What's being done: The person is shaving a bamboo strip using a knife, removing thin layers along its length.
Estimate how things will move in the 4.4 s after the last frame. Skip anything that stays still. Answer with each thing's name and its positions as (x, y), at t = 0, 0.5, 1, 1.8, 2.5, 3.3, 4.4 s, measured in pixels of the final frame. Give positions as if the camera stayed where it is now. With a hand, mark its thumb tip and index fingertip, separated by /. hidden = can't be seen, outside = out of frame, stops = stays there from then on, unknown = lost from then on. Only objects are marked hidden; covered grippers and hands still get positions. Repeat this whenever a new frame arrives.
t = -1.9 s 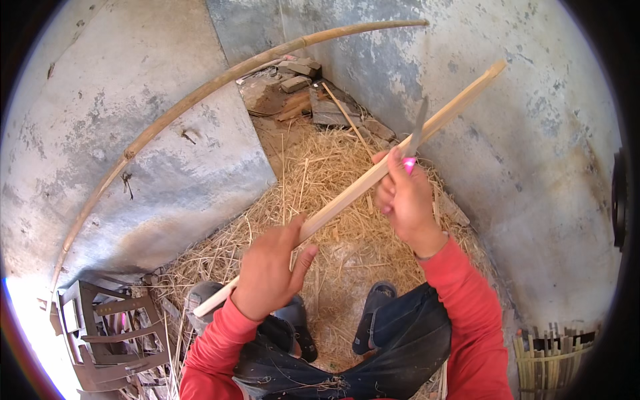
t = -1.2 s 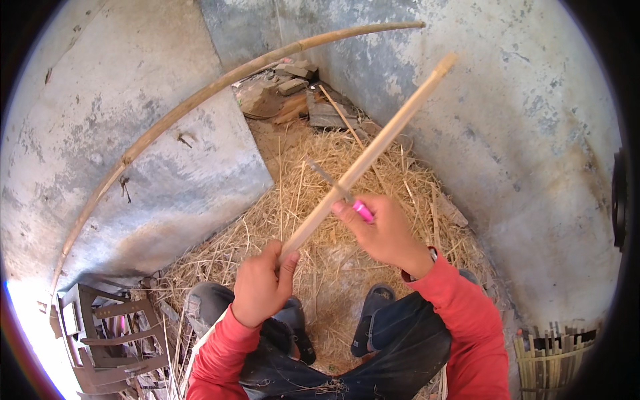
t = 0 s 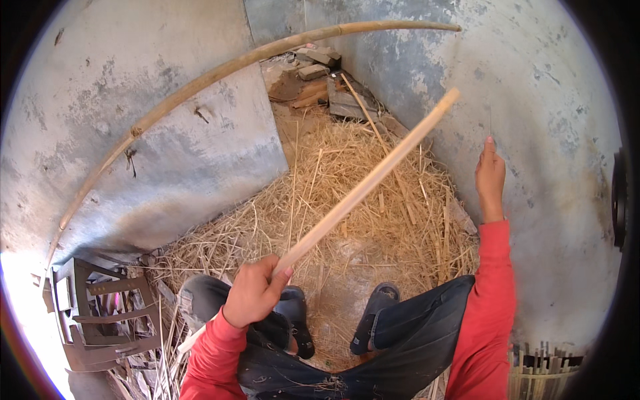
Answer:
flat bamboo strip: (328, 222) (345, 221) (342, 216) (334, 215) (346, 229) (392, 314) (373, 321)
pink-handled knife: (490, 132) (424, 152) (430, 140) (320, 229) (441, 152) (503, 260) (409, 282)
left hand: (290, 270)/(279, 280) (323, 259)/(307, 263) (306, 261)/(298, 270) (310, 249)/(303, 260) (299, 275)/(302, 276) (301, 357)/(296, 354) (313, 365)/(301, 364)
right hand: (486, 137)/(475, 157) (402, 156)/(400, 170) (447, 154)/(440, 164) (330, 235)/(343, 239) (417, 154)/(423, 170) (501, 257)/(486, 266) (424, 294)/(420, 305)

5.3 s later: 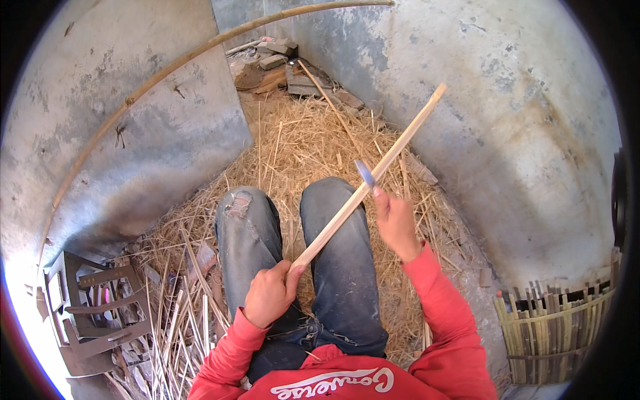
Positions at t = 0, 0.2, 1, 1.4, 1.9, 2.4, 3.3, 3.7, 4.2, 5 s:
flat bamboo strip: (330, 228) (328, 226) (325, 222) (326, 218) (326, 216) (326, 222) (317, 227) (334, 220) (343, 227) (293, 231)
pink-handled knife: (370, 181) (372, 177) (358, 169) (345, 196) (331, 201) (348, 198) (377, 190) (421, 218) (388, 208) (361, 167)
left hand: (298, 267)/(288, 279) (297, 263)/(287, 274) (299, 256)/(287, 267) (301, 250)/(290, 264) (301, 249)/(291, 262) (299, 260)/(290, 258) (272, 278)/(269, 266) (257, 321)/(268, 322) (280, 319)/(285, 311) (251, 276)/(239, 279)
right hand: (375, 195)/(380, 216) (375, 190)/(377, 210) (366, 184)/(370, 204) (367, 182)/(359, 193) (354, 194)/(349, 196) (357, 203)/(366, 220) (361, 203)/(362, 213) (381, 227)/(395, 229) (350, 229)/(366, 238) (359, 176)/(360, 192)

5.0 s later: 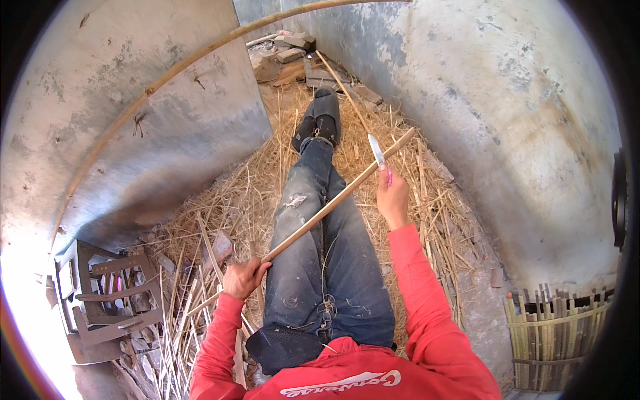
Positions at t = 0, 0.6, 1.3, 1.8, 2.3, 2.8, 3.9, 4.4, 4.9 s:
flat bamboo strip: (312, 222) (310, 228) (304, 241) (309, 238) (311, 230) (309, 231) (303, 230) stops
pink-handled knife: (381, 161) (316, 222) (379, 178) (337, 195) (330, 209) (312, 227) (390, 169) (368, 175) (365, 172)
left hand: (269, 266)/(257, 268) (277, 265)/(264, 269) (226, 314)/(223, 311) (225, 304)/(222, 304) (248, 292)/(244, 291) (265, 281)/(258, 284) (221, 299)/(207, 315) stops
right hand: (380, 169)/(379, 185) (331, 215)/(336, 228) (377, 190)/(379, 192) (355, 205)/(347, 185) (341, 224)/(334, 205) (320, 240)/(313, 221) (391, 181)/(392, 162) (378, 185)/(376, 169) (371, 190)/(369, 174)

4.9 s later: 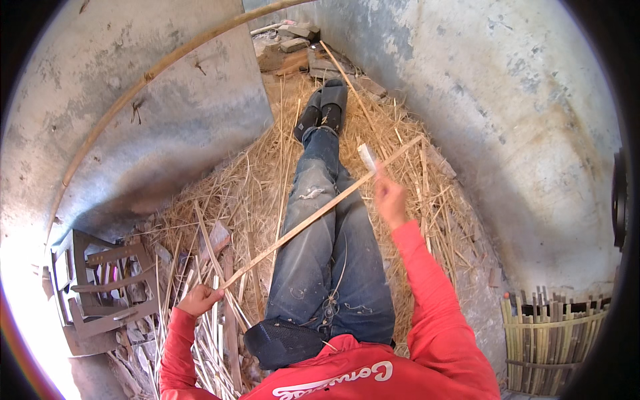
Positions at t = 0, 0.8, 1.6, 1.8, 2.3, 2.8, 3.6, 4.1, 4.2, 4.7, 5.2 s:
flat bamboo strip: (305, 223) (309, 221) (315, 215) (320, 211) (325, 200) (305, 216) (306, 222) (326, 203) (324, 200) (292, 225) (310, 209)
pink-handled knife: (372, 164) (349, 191) (319, 214) (341, 191) (301, 224) (384, 149) (308, 220) (309, 231) (308, 226) (387, 138) (340, 180)
left hand: (223, 293)/(209, 308) (232, 292)/(217, 307) (269, 268)/(254, 290) (281, 260)/(267, 283) (281, 257)/(272, 282) (211, 303)/(213, 311) (229, 302)/(235, 303) (281, 266)/(281, 282) (271, 269)/(271, 287) (207, 311)/(198, 327) (241, 284)/(231, 297)
right hand: (377, 183)/(375, 166) (362, 204)/(358, 198) (331, 228)/(327, 221) (339, 215)/(339, 198) (317, 240)/(310, 224) (384, 161)/(383, 146) (323, 229)/(315, 212) (322, 242)/(314, 225) (324, 235)/(316, 225) (388, 148)/(390, 132) (346, 191)/(342, 174)

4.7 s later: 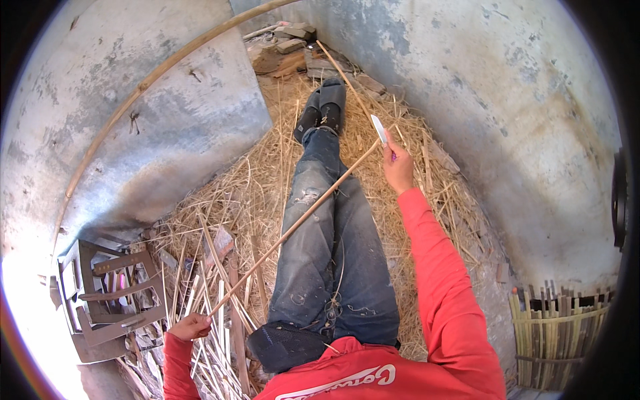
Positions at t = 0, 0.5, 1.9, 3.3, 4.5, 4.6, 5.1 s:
flat bamboo strip: (292, 229) (308, 212) (310, 209) (315, 207) (305, 215) (316, 206) (307, 225)
pink-handled knife: (383, 136) (336, 182) (350, 163) (321, 210) (296, 217) (290, 229) (370, 149)
left hand: (211, 317)/(203, 333) (242, 290)/(234, 302) (245, 298)/(242, 308) (256, 280)/(256, 300) (240, 305)/(235, 300) (248, 286)/(246, 295) (219, 303)/(214, 324)
right hand: (385, 146)/(386, 130) (343, 192)/(338, 175) (357, 176)/(352, 160) (329, 221)/(324, 204) (321, 226)/(310, 213) (308, 244)/(295, 228) (376, 163)/(372, 146)

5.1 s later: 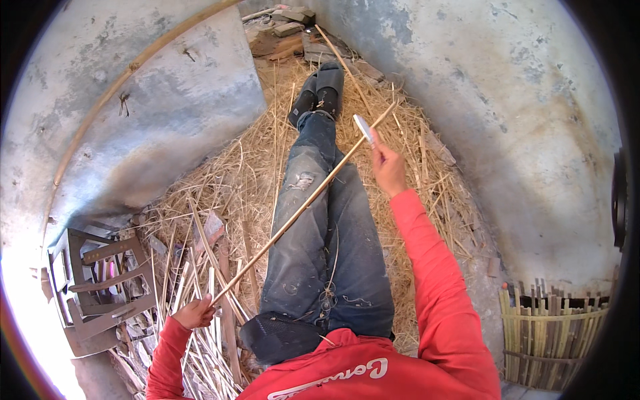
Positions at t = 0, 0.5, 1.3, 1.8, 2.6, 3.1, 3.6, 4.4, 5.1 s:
flat bamboo strip: (300, 211) (306, 199) (321, 179) (322, 174) (312, 124) (212, 212) (261, 253) (271, 252) (270, 256)
pink-handled knife: (368, 135) (307, 181) (291, 228) (315, 206) (368, 199) (398, 202) (391, 167) (403, 193) (321, 203)
left hand: (209, 292)/(205, 314) (231, 283)/(226, 300) (262, 249)/(255, 277) (274, 253)/(272, 273) (303, 214)/(309, 240) (330, 226)/(340, 223) (250, 259)/(242, 255) (259, 263)/(254, 272) (265, 261)/(262, 274)
right hand: (374, 149)/(371, 132) (322, 197)/(316, 179) (307, 238)/(296, 223) (303, 223)/(306, 225) (351, 209)/(358, 222) (371, 215)/(381, 232) (376, 183)/(389, 191) (401, 204)/(397, 207) (334, 207)/(338, 219)

